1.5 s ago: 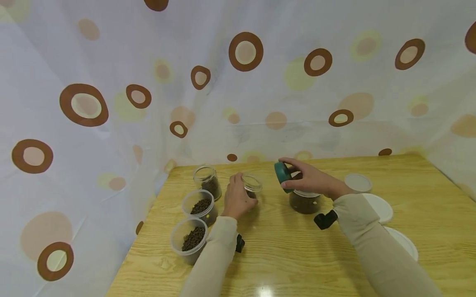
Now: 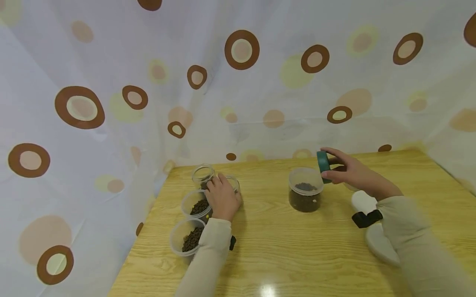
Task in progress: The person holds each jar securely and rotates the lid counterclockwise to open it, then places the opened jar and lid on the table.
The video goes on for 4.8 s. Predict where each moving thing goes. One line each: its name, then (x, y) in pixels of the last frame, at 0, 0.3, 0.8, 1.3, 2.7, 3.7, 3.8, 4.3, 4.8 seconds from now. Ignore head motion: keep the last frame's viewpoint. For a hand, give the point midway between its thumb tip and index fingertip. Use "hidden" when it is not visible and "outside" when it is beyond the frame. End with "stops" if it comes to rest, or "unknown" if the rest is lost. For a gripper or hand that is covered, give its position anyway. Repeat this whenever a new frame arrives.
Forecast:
green lid: (324, 166) (350, 168) (328, 189) (327, 192) (337, 192) stops
wide clear plastic jar: (306, 195) (306, 195) (306, 195) (306, 195) (307, 195) (310, 195) (309, 195) (288, 195) (280, 185)
translucent plastic lid: (306, 180) (306, 180) (306, 180) (306, 180) (307, 181) (310, 181) (310, 180) (290, 182) (286, 173)
left hand: (235, 181) (255, 179) (283, 195) (286, 203) (308, 180) (313, 182) (312, 181) (289, 178) (286, 170)
right hand: (325, 160) (346, 164) (330, 186) (331, 189) (339, 182) (331, 186) (330, 184) (323, 178) (286, 173)

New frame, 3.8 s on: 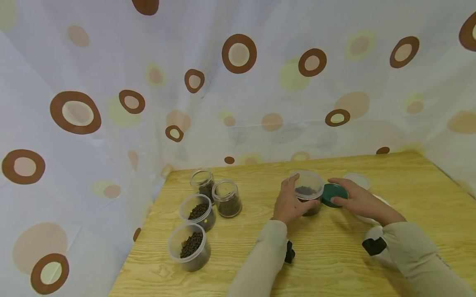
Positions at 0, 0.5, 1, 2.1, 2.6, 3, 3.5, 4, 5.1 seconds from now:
wide clear plastic jar: (308, 198) (287, 198) (278, 189) (273, 186) (271, 182) (272, 181) (274, 185) (272, 186) (270, 188)
translucent plastic lid: (308, 184) (287, 185) (283, 176) (286, 176) (283, 173) (284, 172) (286, 175) (283, 174) (283, 178)
left hand: (310, 184) (288, 182) (284, 174) (282, 180) (279, 177) (280, 176) (281, 179) (279, 180) (278, 183)
right hand: (329, 188) (321, 182) (284, 176) (287, 167) (283, 163) (284, 161) (284, 164) (281, 170) (286, 169)

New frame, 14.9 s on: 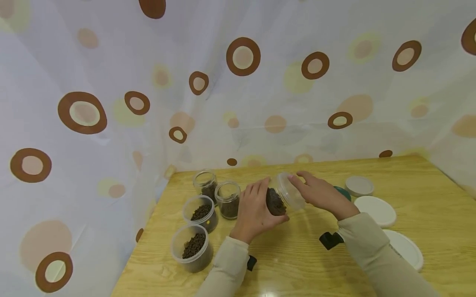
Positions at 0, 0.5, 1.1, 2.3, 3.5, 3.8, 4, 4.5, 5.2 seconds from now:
right hand: (295, 174) (288, 180) (289, 181) (288, 179) (291, 185) (294, 177) (298, 172) (291, 181) (293, 185)

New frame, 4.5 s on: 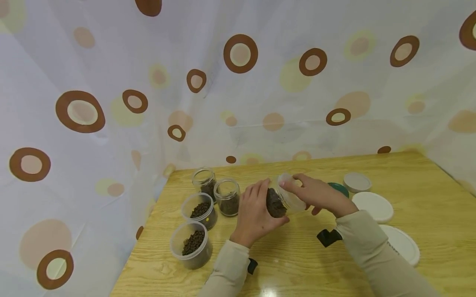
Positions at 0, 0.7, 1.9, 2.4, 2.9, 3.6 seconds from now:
wide clear plastic jar: (276, 202) (276, 204) (245, 230) (239, 230) (227, 230) (225, 227)
translucent plastic lid: (292, 192) (295, 190) (317, 207) (331, 213) (351, 212) (343, 226)
left hand: (284, 196) (280, 199) (247, 223) (241, 212) (230, 214) (250, 209)
right hand: (289, 178) (291, 182) (316, 199) (328, 203) (345, 201) (337, 219)

